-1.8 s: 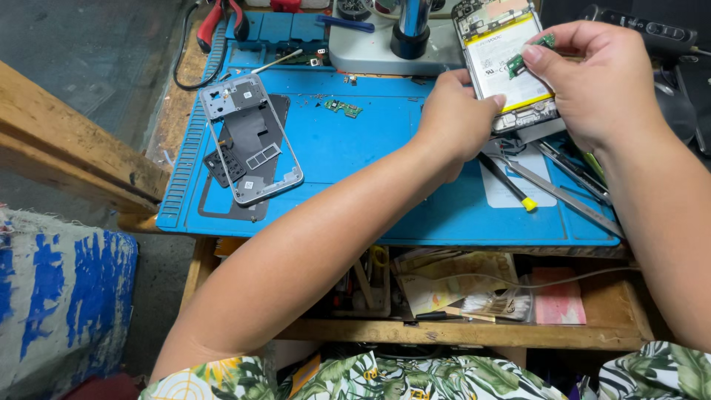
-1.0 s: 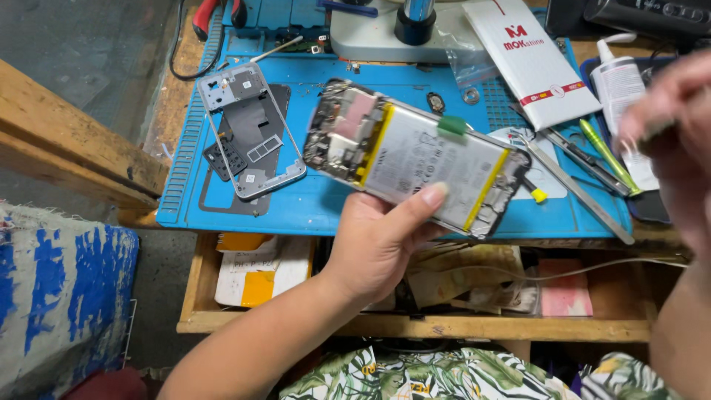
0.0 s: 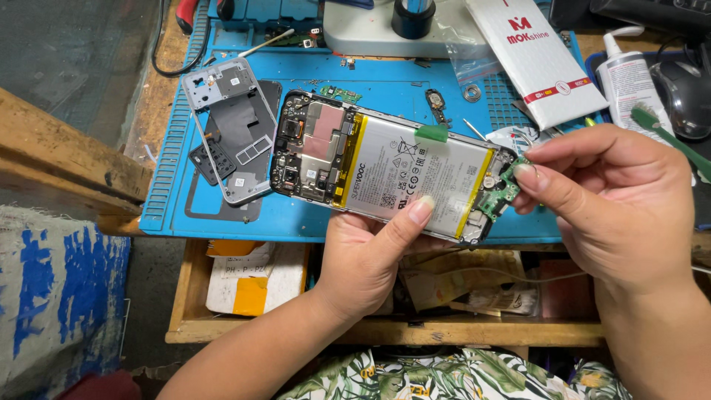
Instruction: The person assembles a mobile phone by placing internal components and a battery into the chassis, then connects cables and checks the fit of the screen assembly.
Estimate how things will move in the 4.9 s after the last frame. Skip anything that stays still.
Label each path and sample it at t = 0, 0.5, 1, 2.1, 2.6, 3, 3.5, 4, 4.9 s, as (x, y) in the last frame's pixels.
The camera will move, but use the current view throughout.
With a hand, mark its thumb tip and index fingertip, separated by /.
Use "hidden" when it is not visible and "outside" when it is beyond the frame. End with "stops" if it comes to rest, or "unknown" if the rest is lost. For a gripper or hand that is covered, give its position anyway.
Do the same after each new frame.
opened smartphone with yellow-edged battery: (392, 167) (403, 169) (386, 139) (425, 139) (429, 152) (445, 158) (470, 186) (465, 211) (467, 216)
small green charging-port circuit board: (503, 188) (610, 188) hidden hidden hidden hidden hidden hidden (533, 240)
left hand: (422, 206)/(432, 184) (398, 197)/(412, 164) (385, 166)/(380, 117) (420, 204)/(367, 89) (419, 196)/(368, 96) (420, 187)/(428, 117) (432, 275)/(437, 147) (431, 237)/(451, 217) (439, 239)/(457, 224)
right hand: (535, 174)/(537, 161) (616, 169)/(594, 158) (474, 213)/(458, 191) (466, 201)/(454, 186) (467, 196)/(457, 185) (499, 204)/(486, 167) (483, 229)/(498, 192) (507, 259)/(502, 230) (498, 271)/(508, 246)

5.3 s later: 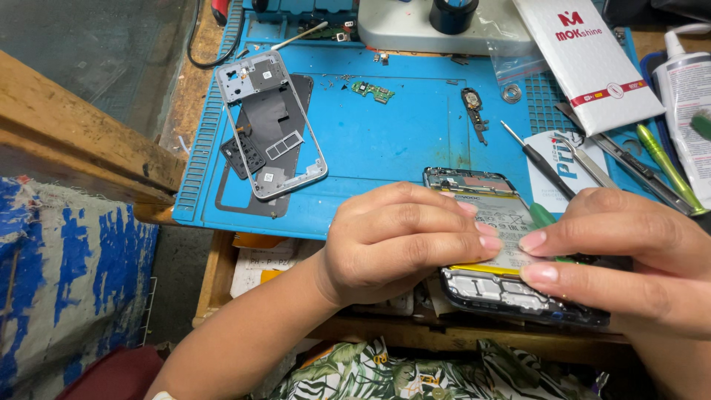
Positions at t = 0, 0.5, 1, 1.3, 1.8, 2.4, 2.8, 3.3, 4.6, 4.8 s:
opened smartphone with yellow-edged battery: (500, 231) (503, 237) (503, 235) (504, 237) (502, 236) (501, 235) (501, 234) (501, 236) (422, 125) (398, 120)
small green charging-port circuit board: (569, 260) hidden hidden hidden hidden hidden hidden (578, 261) (613, 130) (576, 142)
left hand: (470, 253)/(486, 240) (471, 253)/(487, 240) (467, 250)/(486, 240) (466, 252)/(483, 240) (465, 254)/(485, 241) (468, 257)/(489, 241) (465, 254)/(489, 240) (468, 263)/(488, 248) (437, 176)/(416, 120) (420, 160)/(393, 113)
right hand: (529, 280)/(536, 260) (540, 284)/(541, 258) (539, 294)/(537, 262) (543, 288)/(540, 260) (542, 289)/(540, 260) (540, 288)/(547, 260) (535, 287)/(543, 262) (535, 294)/(542, 272) (589, 161)/(621, 118) (574, 155)/(575, 117)

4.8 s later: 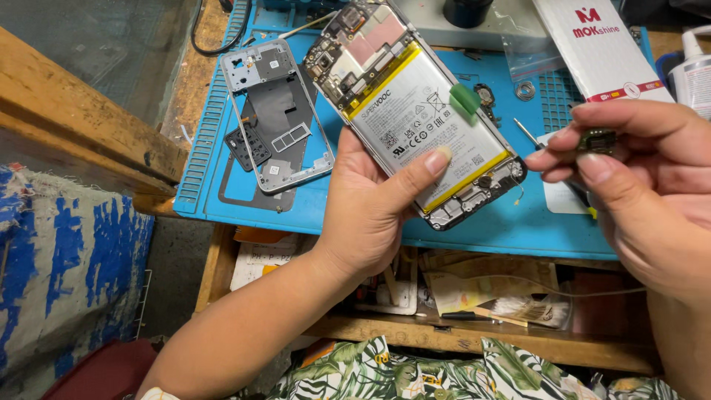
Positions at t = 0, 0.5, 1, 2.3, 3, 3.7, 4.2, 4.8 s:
opened smartphone with yellow-edged battery: (413, 116) (392, 115) (410, 117) (413, 126) (418, 130) (428, 143) (443, 158) (448, 167)
small green charging-port circuit board: (595, 143) (526, 184) (517, 184) (489, 194) (489, 205) (485, 221) (493, 228) (492, 233)
left hand: (435, 158)/(407, 109) (429, 159)/(387, 106) (441, 172)/(419, 127) (451, 195)/(419, 120) (461, 210)/(427, 125) (441, 186)/(431, 128) (452, 186)/(464, 150) (458, 186)/(478, 164)
right hand: (593, 157)/(595, 118) (540, 186)/(547, 149) (530, 196)/(550, 158) (499, 207)/(518, 155) (519, 199)/(529, 179) (483, 230)/(497, 209) (495, 234)/(498, 204) (489, 245)/(495, 214)

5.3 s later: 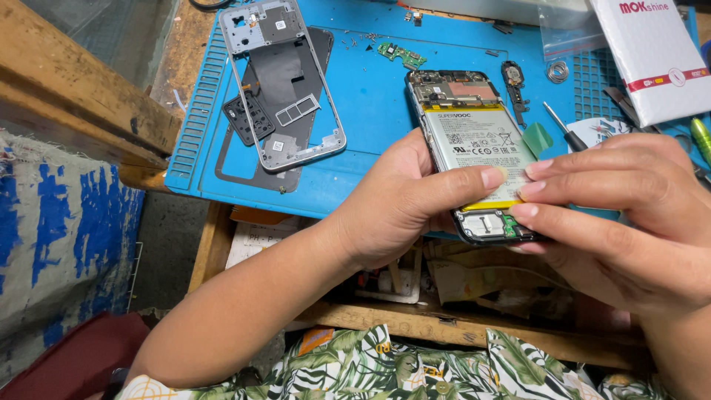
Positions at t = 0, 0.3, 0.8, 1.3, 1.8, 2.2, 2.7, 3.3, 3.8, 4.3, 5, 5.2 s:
opened smartphone with yellow-edged battery: (478, 149) (482, 154) (483, 156) (488, 157) (489, 159) (489, 160) (497, 167) (508, 186) (507, 186) (510, 191) stops
small green charging-port circuit board: (519, 228) (521, 233) (520, 235) (524, 237) (528, 230) (529, 233) (536, 241) (559, 261) (555, 263) (556, 271) stops
left hand: (491, 176)/(513, 148) (492, 182)/(517, 151) (499, 206)/(516, 140) (501, 207)/(518, 158) (497, 199)/(515, 162) (498, 202)/(520, 157) (502, 204)/(521, 174) (513, 205)/(526, 214) (498, 235)/(528, 200) (487, 252)/(514, 239) (493, 242)/(515, 239) (487, 247)/(513, 241)
right hand: (508, 232)/(524, 211) (507, 237)/(528, 218) (507, 241)/(527, 213) (509, 237)/(527, 210) (512, 234)/(541, 201) (515, 237)/(540, 207) (517, 253)/(551, 211) (531, 264)/(559, 226) (526, 256)/(558, 228) (534, 263)/(564, 243) (547, 265)/(567, 248) (541, 271)/(565, 248)

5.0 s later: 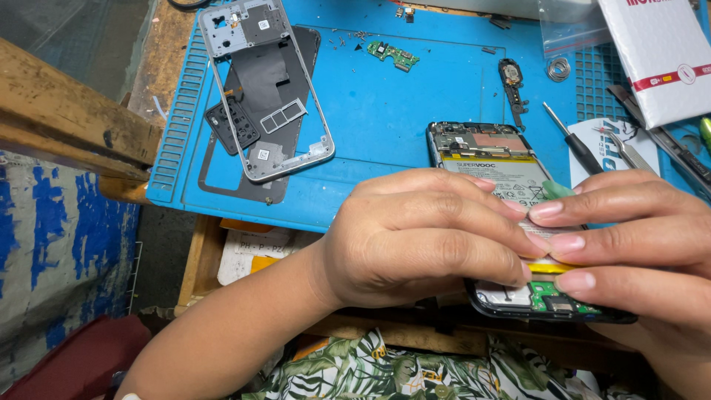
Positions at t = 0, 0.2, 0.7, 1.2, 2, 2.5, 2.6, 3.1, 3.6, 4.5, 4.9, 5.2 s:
opened smartphone with yellow-edged battery: (512, 211) (512, 211) (513, 215) (512, 215) (517, 219) (517, 223) (517, 223) (516, 222) (516, 223) (518, 229) stops
small green charging-port circuit board: (562, 300) (562, 301) (563, 309) (563, 309) (568, 315) (568, 320) (568, 320) (567, 322) (567, 323) (569, 328) stops
left hand: (490, 277)/(516, 271) (483, 285)/(514, 273) (489, 287)/(515, 278) (493, 289)/(520, 281) (498, 289)/(525, 282) (497, 294)/(515, 289) (497, 294)/(515, 289) (498, 293)/(528, 288) (501, 294)/(525, 288) (498, 292)/(528, 290) (499, 293)/(537, 286) (509, 292)/(537, 292)
right hand: (551, 290)/(575, 275) (544, 296)/(572, 276) (530, 305)/(564, 275) (544, 308)/(564, 279) (546, 312)/(576, 286) (552, 317)/(571, 293) (553, 316)/(569, 293) (552, 319)/(567, 291) (554, 312)/(584, 296) (563, 317)/(580, 295) (554, 326)/(564, 297) (561, 324)/(560, 302)

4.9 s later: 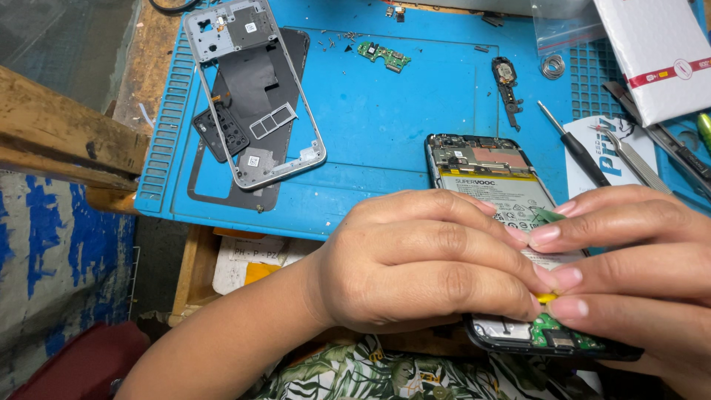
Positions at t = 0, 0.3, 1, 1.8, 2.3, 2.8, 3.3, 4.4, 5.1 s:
opened smartphone with yellow-edged battery: (512, 233) (512, 233) (516, 232) (491, 224) (485, 232) (478, 235) (476, 236) (478, 233) (484, 236)
small green charging-port circuit board: (564, 336) (563, 336) (573, 329) (588, 270) (598, 276) (600, 275) (603, 276) (607, 276) (611, 283)
left hand: (494, 303)/(533, 296) (503, 302)/(533, 302) (489, 307)/(537, 260) (492, 244)/(562, 215) (498, 247)/(551, 211) (496, 247)/(538, 216) (496, 249)/(534, 214) (501, 248)/(536, 216) (503, 254)/(541, 222)
right hand: (551, 331)/(561, 303) (558, 328)/(557, 306) (561, 319)/(576, 303) (575, 288)/(628, 264) (562, 271)/(614, 254) (545, 282)/(609, 249) (539, 288)/(609, 249) (536, 264)/(611, 245) (546, 272)/(618, 253)

